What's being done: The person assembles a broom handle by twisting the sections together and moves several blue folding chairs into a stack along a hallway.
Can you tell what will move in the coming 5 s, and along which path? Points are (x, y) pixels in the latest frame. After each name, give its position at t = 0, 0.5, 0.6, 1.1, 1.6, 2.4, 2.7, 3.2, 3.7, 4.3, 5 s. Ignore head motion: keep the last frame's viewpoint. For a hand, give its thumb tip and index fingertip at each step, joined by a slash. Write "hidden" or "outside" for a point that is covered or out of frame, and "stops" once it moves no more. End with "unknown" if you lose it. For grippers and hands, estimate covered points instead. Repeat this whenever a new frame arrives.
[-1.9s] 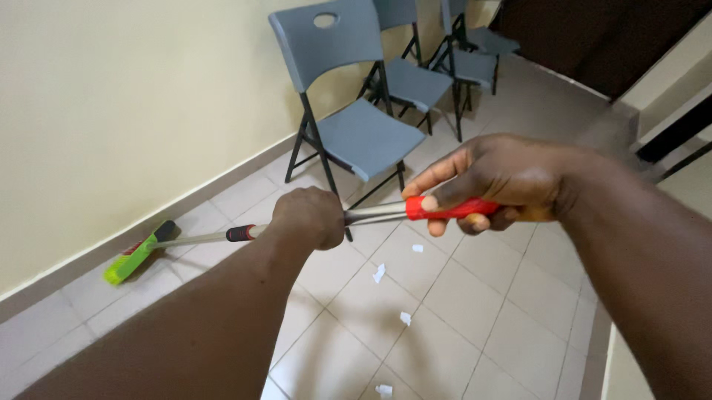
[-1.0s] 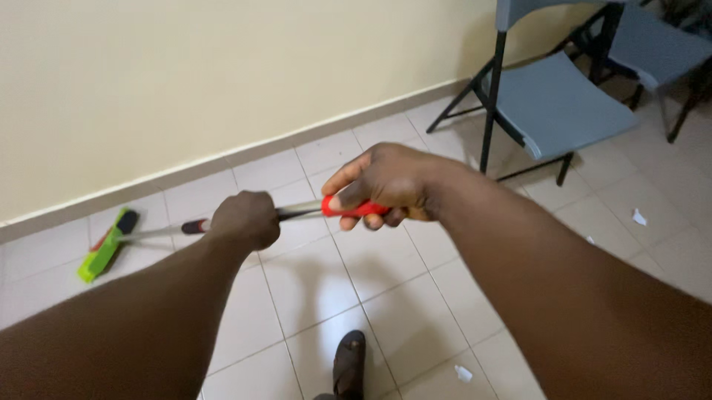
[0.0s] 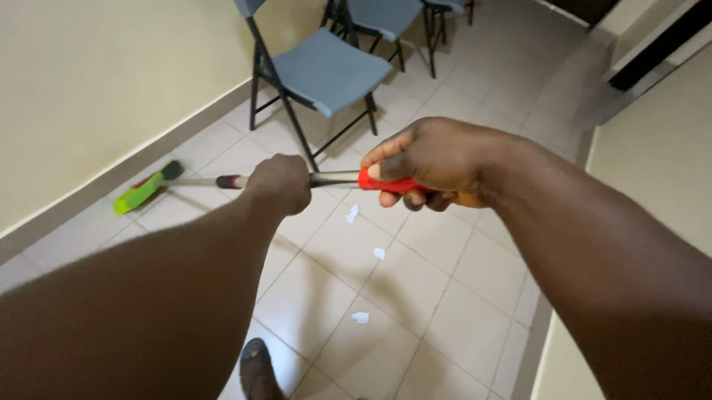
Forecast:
green broom with metal handle and red grip: (230, 182) (280, 166) (293, 169) (289, 162) (328, 186) (221, 216) (213, 217) (245, 178) (332, 210) (277, 165) (286, 204)
left hand: (300, 190)/(293, 188) (327, 192)/(323, 186) (327, 199)/(323, 193) (301, 199)/(307, 197) (304, 216)/(301, 204) (287, 208)/(281, 207) (288, 211)/(282, 210) (287, 208)/(287, 202) (312, 237)/(307, 221) (303, 203)/(303, 196) (268, 235)/(266, 218)
right hand: (372, 170)/(367, 176) (396, 197)/(384, 201) (364, 215)/(354, 218) (344, 218)/(341, 221) (374, 183)/(371, 186) (372, 207)/(357, 193) (369, 215)/(359, 202) (322, 245)/(319, 239) (387, 196)/(387, 201) (355, 237)/(352, 249) (329, 218)/(339, 231)

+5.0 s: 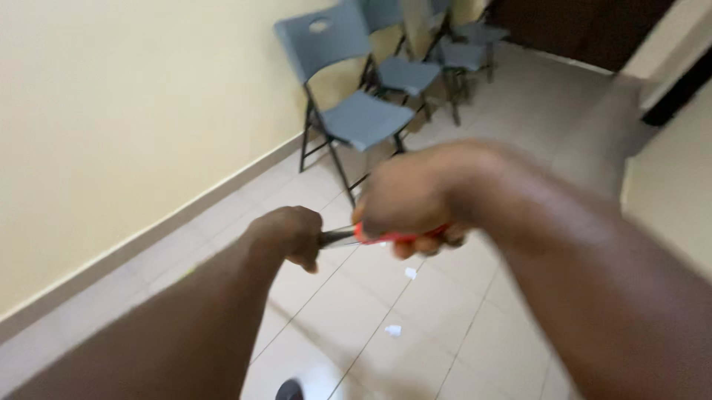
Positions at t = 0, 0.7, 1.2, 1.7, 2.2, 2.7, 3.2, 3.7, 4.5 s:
green broom with metal handle and red grip: (329, 238) (221, 212) (218, 214) (207, 227) (346, 203) (301, 217) (353, 176) (228, 203) (203, 176)
left hand: (312, 274)/(308, 259) (285, 221)/(279, 220) (260, 218)/(256, 221) (280, 228)/(278, 227) (326, 222)/(324, 222) (283, 239)/(271, 239) (338, 202)/(332, 202) (300, 199)/(300, 202) (242, 197)/(229, 202)
right hand: (373, 236)/(382, 250) (353, 181)/(346, 177) (329, 173)/(321, 169) (340, 187)/(333, 187) (413, 155)/(419, 158) (353, 202)/(343, 204) (422, 136)/(413, 133) (381, 138)/(378, 135) (273, 139)/(272, 144)

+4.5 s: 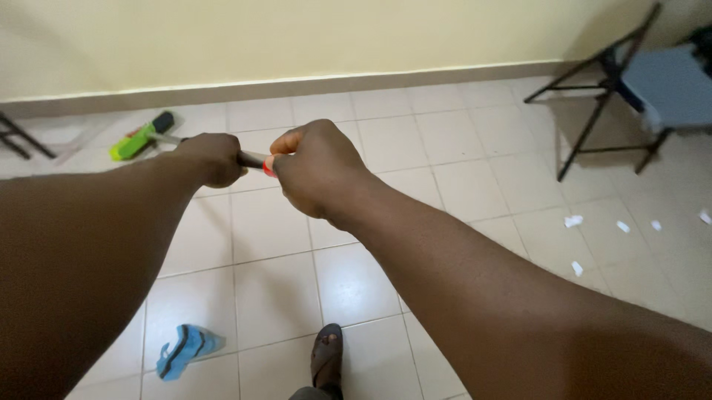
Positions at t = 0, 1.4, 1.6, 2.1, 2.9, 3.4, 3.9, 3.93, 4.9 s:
green broom with metal handle and red grip: (184, 142) (203, 47) (203, 40) (124, 40) (120, 53) (95, 13) (154, 34) (160, 35) (221, 89)
left hand: (246, 172)/(232, 168) (257, 80)/(244, 82) (260, 79)/(248, 78) (231, 71)/(229, 75) (206, 107)/(210, 109) (194, 70)/(191, 73) (255, 87)/(253, 86) (258, 88)/(257, 87) (289, 131)/(283, 128)
right hand: (271, 159)/(277, 157) (324, 4)/(318, 18) outside/(316, 15) outside/(267, 4) (211, 107)/(229, 88) (207, 52)/(217, 41) (272, 69)/(283, 63) (276, 71)/(287, 65) (330, 125)/(329, 110)

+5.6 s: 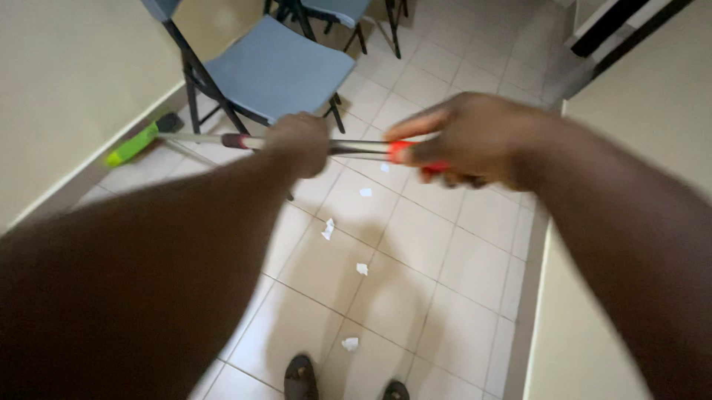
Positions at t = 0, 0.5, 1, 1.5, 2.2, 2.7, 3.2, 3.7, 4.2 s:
green broom with metal handle and red grip: (236, 141) (218, 157) (396, 178) (227, 167) (282, 153) (190, 146) (219, 136) (278, 170) (439, 182)
left hand: (317, 153)/(307, 144) (277, 185)/(268, 181) (356, 181)/(351, 187) (298, 176)/(289, 173) (370, 155)/(369, 154) (275, 155)/(264, 154) (283, 162)/(270, 155) (336, 197)/(327, 191) (386, 198)/(377, 191)
right hand: (398, 160)/(388, 148) (341, 203)/(326, 182) (496, 188)/(475, 174) (395, 185)/(379, 160) (501, 133)/(489, 121) (340, 146)/(339, 133) (341, 160)/(340, 154) (415, 206)/(405, 197) (591, 181)/(567, 175)

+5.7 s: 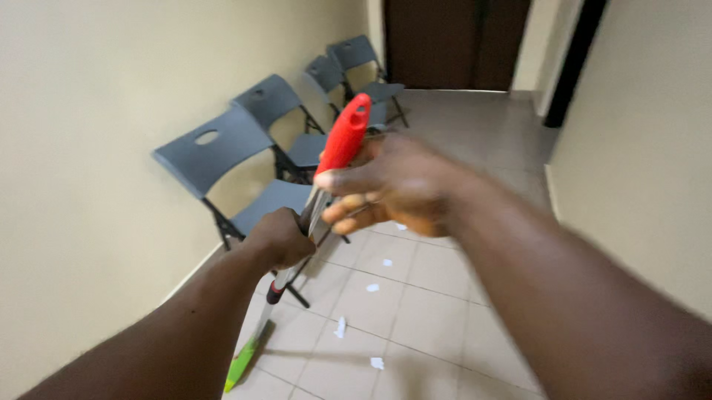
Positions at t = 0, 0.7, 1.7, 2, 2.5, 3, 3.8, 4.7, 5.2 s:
green broom with metal handle and red grip: (276, 291) (176, 223) (83, 198) (77, 195) (83, 194) (49, 132) stops
blue folding chair: (256, 200) (256, 200) (256, 200) (256, 200) (256, 200) (256, 200) (256, 200) (245, 186) (296, 184)
left hand: (311, 248)/(299, 241) (190, 221)/(186, 222) (70, 166)/(59, 165) (56, 158)/(51, 167) (57, 151)/(54, 160) (114, 150)/(114, 152) (252, 117)/(247, 129) (185, 124)/(175, 124) (227, 145)/(221, 145)
right hand: (325, 180)/(325, 174) (125, 191)/(131, 187) (7, 123)/(22, 126) outside/(7, 118) (12, 130)/(34, 134) (52, 114)/(65, 121) (231, 92)/(237, 110) (207, 98)/(207, 122) (252, 107)/(254, 135)

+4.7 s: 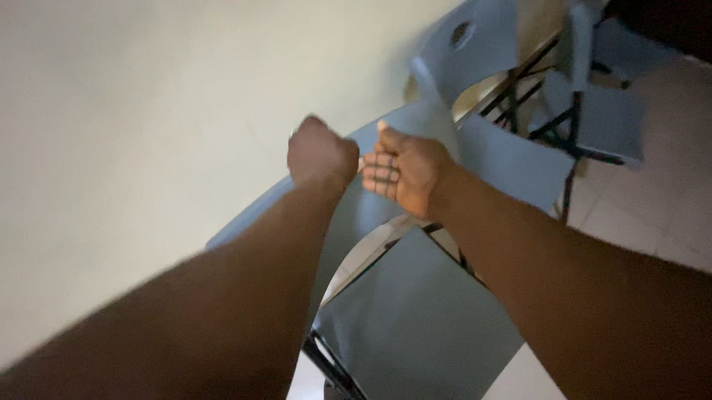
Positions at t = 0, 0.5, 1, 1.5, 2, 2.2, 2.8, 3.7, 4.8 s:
blue folding chair: (395, 261) (495, 221) (578, 147) (659, 74) outside outside outside outside outside
left hand: (341, 147)/(329, 141) (383, 170)/(375, 165) (469, 132)/(452, 129) (541, 87)/(529, 85) (697, 18)/outside (701, 35)/(675, 3) (550, 145)/(510, 120) outside outside
right hand: (383, 122)/(370, 152) (438, 130)/(422, 160) (472, 98)/(455, 109) (548, 59)/(516, 77) outside outside (557, 21)/(485, 53) (346, 358)/(239, 331) outside

